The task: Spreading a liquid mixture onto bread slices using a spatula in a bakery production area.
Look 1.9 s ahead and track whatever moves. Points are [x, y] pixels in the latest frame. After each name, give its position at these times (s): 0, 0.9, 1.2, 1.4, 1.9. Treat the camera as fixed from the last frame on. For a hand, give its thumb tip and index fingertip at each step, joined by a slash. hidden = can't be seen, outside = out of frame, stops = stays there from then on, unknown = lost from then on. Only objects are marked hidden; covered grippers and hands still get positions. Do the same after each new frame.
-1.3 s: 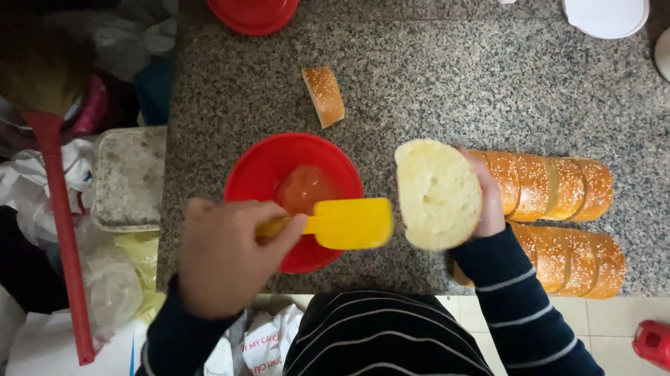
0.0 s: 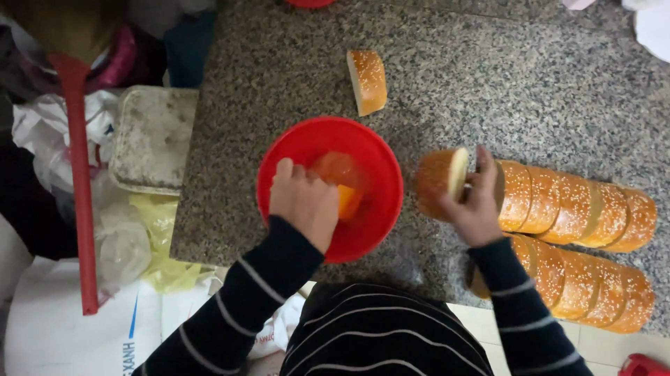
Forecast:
yellow spatula: [335, 198] [338, 198] [339, 190] [361, 170] [397, 199]
thick sesame bread slice: [442, 183] [453, 208] [460, 202] [455, 194] [459, 201]
left hand: [324, 198]/[317, 204] [326, 201]/[320, 211] [312, 186]/[311, 189] [327, 175]/[321, 172] [358, 221]/[371, 195]
right hand: [436, 189]/[484, 141] [499, 185]/[458, 175] [504, 174]/[466, 164] [505, 168]/[456, 154] [504, 171]/[446, 161]

